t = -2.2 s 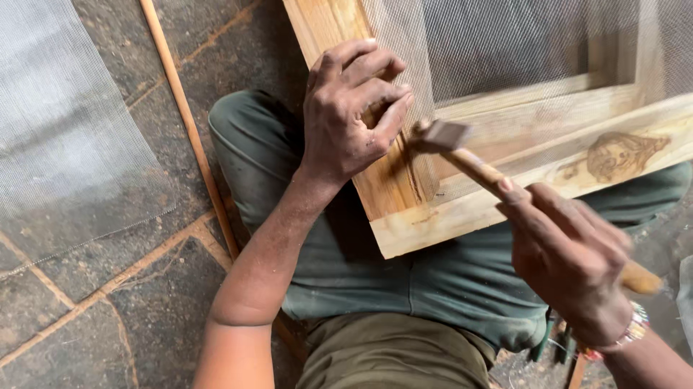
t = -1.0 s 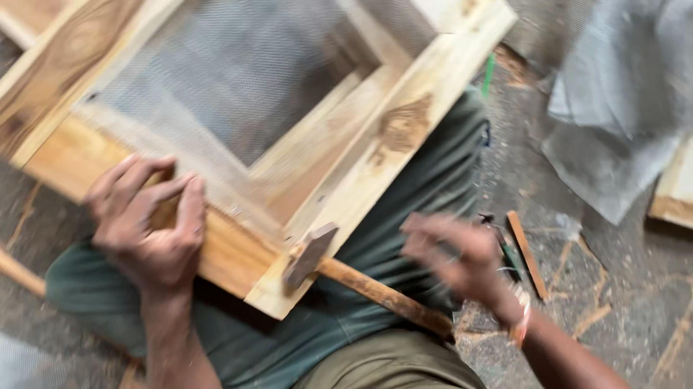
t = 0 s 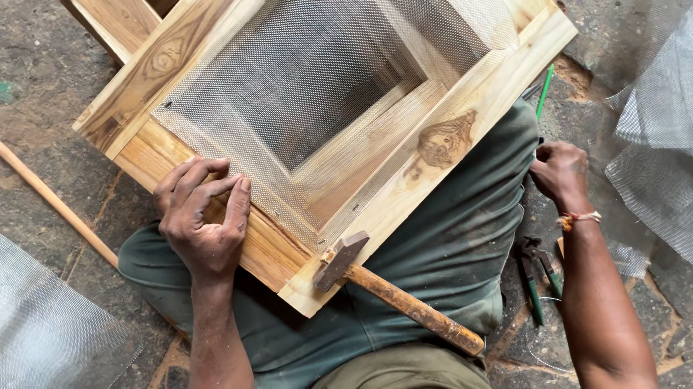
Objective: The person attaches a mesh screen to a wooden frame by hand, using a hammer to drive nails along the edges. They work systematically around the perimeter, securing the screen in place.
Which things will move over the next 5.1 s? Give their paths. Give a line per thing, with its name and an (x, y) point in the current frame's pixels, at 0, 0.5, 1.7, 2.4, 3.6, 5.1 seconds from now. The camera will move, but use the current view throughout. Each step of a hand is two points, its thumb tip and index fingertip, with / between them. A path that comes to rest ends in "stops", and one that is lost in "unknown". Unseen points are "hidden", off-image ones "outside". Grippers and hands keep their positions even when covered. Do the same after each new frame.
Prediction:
wooden-handled hammer: (392, 295) (392, 295) (392, 295) (392, 295) (316, 206) (295, 204)
wooden frame with mesh screen: (319, 113) (301, 111) (333, 95) (333, 95) (333, 95) (323, 95)
small metal nail: hidden (491, 232) (368, 302) hidden (217, 169) (224, 165)
left hand: (244, 181)/(236, 178) (242, 175)/(236, 176) (352, 317)/(345, 300) (198, 183)/(180, 167) (213, 173)/(187, 152) (180, 143)/(58, 142)
right hand: (520, 154)/(534, 148) (505, 232)/(503, 227) (379, 307)/(371, 295) (398, 305)/(415, 265) (346, 226)/(337, 205) (323, 220)/(304, 203)

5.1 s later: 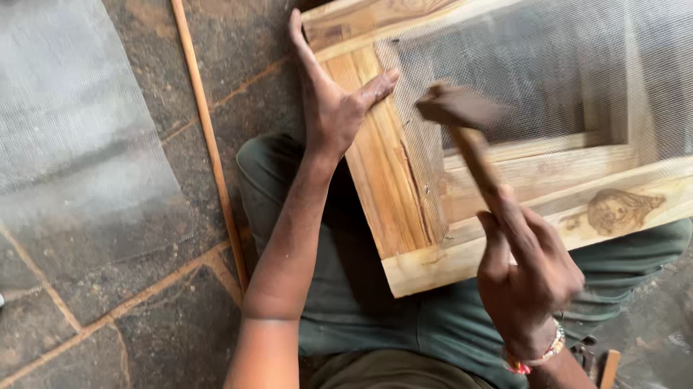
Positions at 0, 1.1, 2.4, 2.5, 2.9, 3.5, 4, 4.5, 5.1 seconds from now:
wooden-handled hammer: (487, 184) (529, 117) (518, 163) (538, 168) (488, 258) (419, 354) (437, 362) stops
wooden frame with mesh screen: (531, 103) (542, 91) (544, 104) (545, 102) (545, 112) (533, 115) (550, 104) (539, 101) (536, 109)
small metal nail: (560, 305) (560, 305) (560, 305) (560, 305) (560, 305) (560, 305) (560, 305) (560, 305) (562, 263)
left hand: (394, 72)/(295, 8) (401, 61)/outside (404, 65)/outside (400, 69)/outside (397, 71)/(303, 0) (417, 33)/outside (510, 260)/(528, 189) (523, 298)/(539, 292) (542, 321)/(545, 315)
right hand: (485, 211)/(498, 187) (550, 169)/(566, 136) (533, 204)/(530, 173) (532, 192)/(535, 168) (502, 295)/(513, 262) (436, 381)/(437, 354) (527, 248)/(575, 183) (546, 229)/(572, 181) (544, 229)/(566, 185)

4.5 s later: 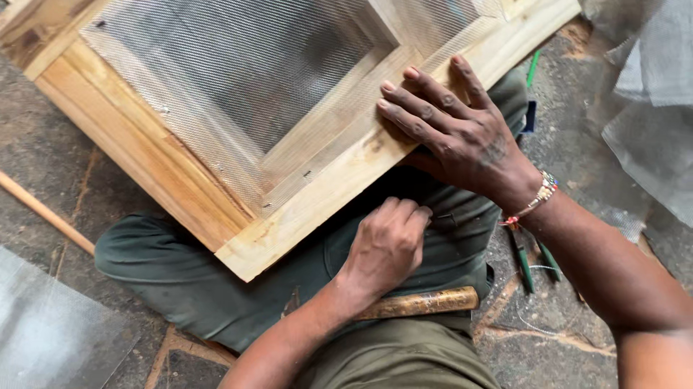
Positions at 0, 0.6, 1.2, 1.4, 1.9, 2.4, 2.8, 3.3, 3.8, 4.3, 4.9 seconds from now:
wooden-handled hammer: (384, 307) (384, 307) (384, 307) (384, 307) (384, 307) (384, 307) (392, 314) (515, 215) (476, 161) stops
small metal nail: (440, 217) (414, 184) (385, 146) (374, 132) (374, 129) hidden hidden hidden (365, 123) (364, 122) hidden
left hand: (416, 225)/(425, 212) (442, 236)/(439, 230) (366, 132)/(368, 126) (366, 130)/(365, 125) (364, 131)/(363, 126) (373, 133)/(375, 124) (377, 128)/(377, 120) (370, 128)/(370, 119) (369, 127)/(366, 117) (370, 124)/(365, 118) (369, 120)/(365, 118)
right hand: (404, 152)/(380, 102) (400, 154)/(380, 109) (398, 149)/(386, 112) (396, 150)/(384, 113) (400, 149)/(383, 114) (410, 219)/(421, 176) (402, 327)/(410, 309) (533, 252)/(546, 221) (486, 185)/(489, 164) (483, 186)/(485, 165) (492, 189)/(494, 173)

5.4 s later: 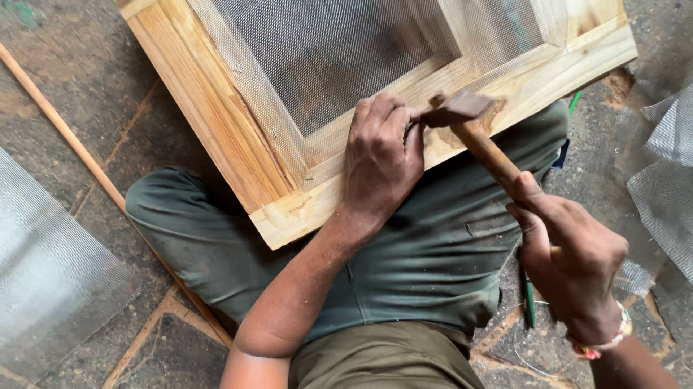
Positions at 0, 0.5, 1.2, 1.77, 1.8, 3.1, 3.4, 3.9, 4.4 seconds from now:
wooden-handled hammer: (509, 178) (504, 183) (527, 187) (519, 190) (523, 194) (424, 322) stops
wooden frame with mesh screen: (368, 39) (368, 39) (368, 39) (368, 39) (368, 39) (367, 45) (390, 50) outside (353, 28)
left hand: (420, 123)/(415, 115) (432, 176)/(406, 132) (430, 175)/(408, 137) (430, 173)/(412, 145) (429, 173)/(411, 145) (294, 209)/(265, 198) (283, 207)/(260, 199) outside (222, 132)/(187, 107)
right hand: (522, 205)/(534, 185) (517, 210)/(526, 192) (528, 206)/(547, 187) (536, 209)/(533, 189) (535, 207)/(536, 190) (479, 283)/(482, 262) (592, 79)/(628, 69) (508, 203)/(543, 183) (373, 260)/(378, 202)

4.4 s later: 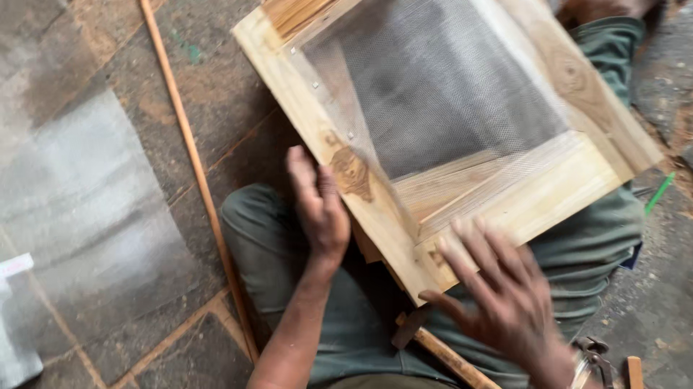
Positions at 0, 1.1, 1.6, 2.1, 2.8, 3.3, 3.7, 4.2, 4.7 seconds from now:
wooden frame with mesh screen: (442, 108) (443, 113) (435, 127) (452, 126) stops
small metal nail: hidden hidden (520, 291) (466, 282) (409, 214) (374, 173) stops
left hand: (326, 166)/(299, 143) (448, 290)/(412, 209) (425, 287)/(418, 209) (441, 287)/(423, 242) (368, 188)/(357, 184) (372, 173)/(366, 172) stops
right hand: (431, 296)/(449, 244) (432, 295)/(438, 226) (524, 300)/(531, 288) (476, 288)/(479, 275) (383, 266)/(396, 202) (416, 242)/(395, 208) (427, 228)/(393, 213) (415, 228)/(396, 213) (412, 228)/(396, 214)

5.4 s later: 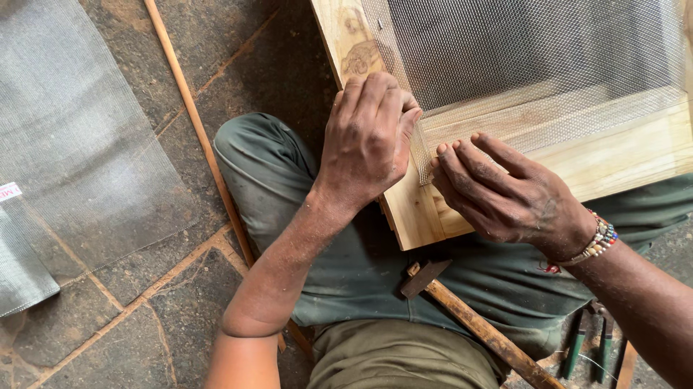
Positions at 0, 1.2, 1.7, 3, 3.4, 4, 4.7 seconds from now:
wooden-handled hammer: (479, 324) (475, 318) (552, 273) (522, 152) (511, 153) (534, 134) (523, 212)
wooden frame with mesh screen: (525, 45) (525, 45) (525, 45) (525, 45) (518, 35) (519, 30) (526, 43)
left hand: (417, 112)/(407, 109) (414, 112)/(406, 108) (413, 114)/(409, 112) (418, 149)/(376, 106) (440, 156)/(349, 109) (437, 154)/(349, 106) (421, 163)/(371, 109)
right hand: (448, 182)/(434, 164) (449, 315)/(455, 286) (534, 284)/(567, 246) (494, 144)/(493, 108) (475, 139)/(476, 99) (495, 127)/(492, 101) (495, 196)/(492, 167)

